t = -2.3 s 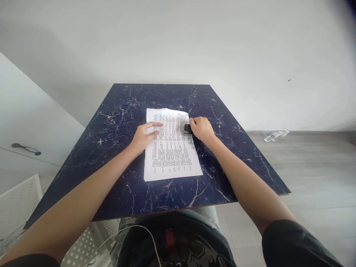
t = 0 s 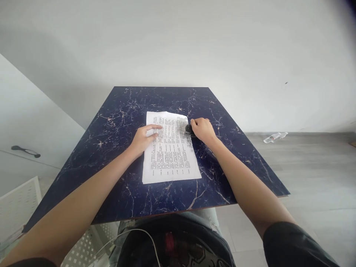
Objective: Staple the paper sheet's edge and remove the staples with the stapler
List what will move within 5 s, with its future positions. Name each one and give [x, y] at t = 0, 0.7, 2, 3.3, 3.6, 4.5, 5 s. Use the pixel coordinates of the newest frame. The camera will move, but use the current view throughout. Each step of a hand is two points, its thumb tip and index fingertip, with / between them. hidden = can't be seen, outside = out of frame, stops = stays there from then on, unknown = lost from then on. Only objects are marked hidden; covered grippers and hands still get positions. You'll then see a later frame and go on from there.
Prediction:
printed white paper sheets: [170, 147] [171, 148] [172, 150] [170, 151] [171, 155] [172, 155] [178, 155]
black stapler with orange button: [195, 130] [192, 130] [191, 132] [211, 130] [211, 129] [176, 144] [182, 146]
left hand: [158, 135]/[162, 128] [160, 136]/[164, 129] [159, 137]/[165, 131] [159, 139]/[163, 131] [161, 142]/[163, 133] [160, 138]/[162, 132] [147, 130]/[151, 127]
right hand: [193, 120]/[193, 130] [191, 120]/[191, 131] [186, 120]/[189, 131] [204, 127]/[202, 123] [204, 125]/[207, 123] [184, 121]/[183, 121] [182, 143]/[171, 134]

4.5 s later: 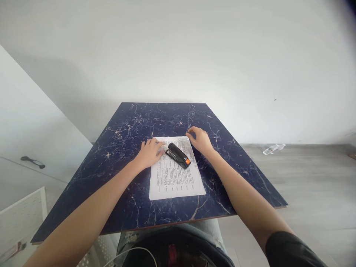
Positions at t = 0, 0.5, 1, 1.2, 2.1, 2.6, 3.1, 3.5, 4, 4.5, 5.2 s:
printed white paper sheets: [175, 166] [180, 166] [211, 169] [212, 169] [129, 168] [125, 168] [176, 168] [184, 170] [174, 170] [178, 173] [176, 167]
black stapler with orange button: [178, 156] [183, 157] [214, 160] [214, 161] [132, 156] [126, 158] [179, 158] [187, 159] [178, 159] [181, 158] [178, 153]
left hand: [164, 150]/[165, 144] [152, 142]/[155, 139] [148, 139]/[151, 137] [131, 133]/[129, 131] [78, 140]/[70, 141] [65, 137]/[62, 146] [99, 133]/[95, 143] [150, 164]/[145, 163] [148, 150]/[144, 151] [158, 148]/[161, 150] [162, 149]/[164, 143]
right hand: [185, 134]/[185, 134] [184, 155]/[174, 146] [206, 139]/[199, 137] [196, 140]/[194, 133] [120, 139]/[127, 130] [119, 153]/[110, 150] [170, 152]/[161, 148] [178, 153]/[169, 149] [174, 145]/[171, 147] [174, 152]/[178, 153] [174, 149]/[171, 147]

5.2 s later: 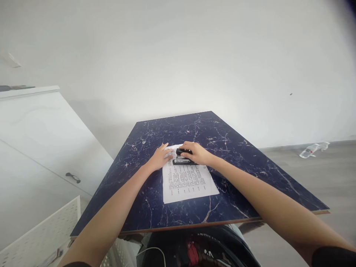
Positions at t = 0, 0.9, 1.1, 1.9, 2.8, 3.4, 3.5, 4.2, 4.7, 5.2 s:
black stapler with orange button: [185, 156] [183, 158] [183, 159] [182, 158] [181, 146] [183, 157] stops
left hand: [172, 156]/[173, 151] [168, 168]/[174, 155] [168, 170]/[175, 154] [170, 164]/[172, 158] [169, 144]/[170, 147] [171, 148]/[174, 144] [173, 149]/[177, 145] [145, 143]/[146, 140] [145, 147]/[147, 144] [147, 148]/[148, 143]
right hand: [181, 153]/[178, 152] [194, 156]/[190, 154] [195, 156]/[190, 154] [187, 163]/[185, 159] [187, 149]/[179, 150] [182, 159]/[180, 149] [181, 155]/[178, 142] [211, 136]/[208, 136] [219, 135]/[212, 134] [202, 142]/[195, 144]

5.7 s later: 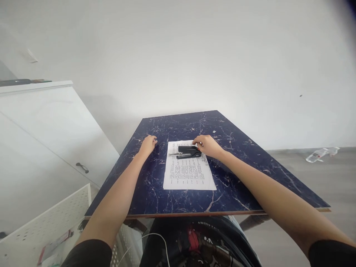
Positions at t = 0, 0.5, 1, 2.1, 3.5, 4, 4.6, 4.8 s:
printed white paper sheets: [187, 165] [187, 165] [187, 165] [187, 165] [187, 161] [185, 159] [183, 154] [180, 152]
black stapler with orange button: [189, 152] [189, 151] [188, 151] [188, 152] [217, 140] [214, 143] [211, 144] [209, 144]
left hand: [155, 142]/[158, 141] [171, 144]/[170, 143] [177, 157]/[179, 154] [172, 160]/[176, 154] [169, 148]/[167, 146] [175, 146]/[172, 134] [170, 141]/[164, 126] [168, 140]/[161, 125]
right hand: [199, 144]/[192, 146] [197, 143]/[191, 146] [190, 145]/[192, 151] [191, 152]/[189, 150] [210, 140]/[207, 136] [208, 131]/[214, 141] [205, 134]/[212, 143] [203, 134]/[211, 144]

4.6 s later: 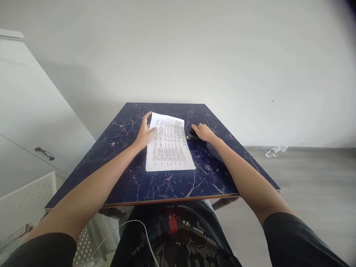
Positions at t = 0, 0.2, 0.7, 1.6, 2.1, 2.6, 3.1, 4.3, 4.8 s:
left hand: [156, 129]/[151, 112] [154, 127]/[147, 110] [154, 127]/[148, 109] [155, 128]/[149, 112] [155, 128]/[151, 112] [157, 131]/[157, 116] [163, 136]/[165, 127] stops
right hand: [192, 125]/[198, 135] [190, 125]/[197, 135] [187, 127]/[195, 136] stops

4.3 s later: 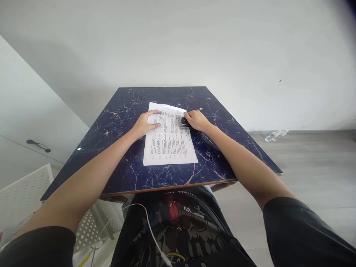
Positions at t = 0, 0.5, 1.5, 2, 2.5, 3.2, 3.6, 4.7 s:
printed white paper sheets: [169, 135] [169, 135] [169, 134] [169, 134] [166, 139] [167, 140] [174, 138] [194, 133]
black stapler with orange button: [190, 122] [190, 123] [189, 124] [189, 126] [197, 121] [173, 125] [175, 127] [198, 125]
left hand: [160, 125]/[162, 113] [160, 125]/[162, 113] [160, 125]/[162, 113] [160, 125]/[162, 114] [156, 129]/[159, 116] [153, 128]/[164, 125] [148, 123]/[160, 120] [151, 124]/[160, 125]
right hand: [184, 112]/[192, 121] [184, 113]/[190, 122] [182, 115]/[187, 124] [179, 119]/[186, 127] [190, 110]/[194, 121] [171, 124]/[175, 125] [177, 133]/[177, 129] [199, 110]/[197, 108]

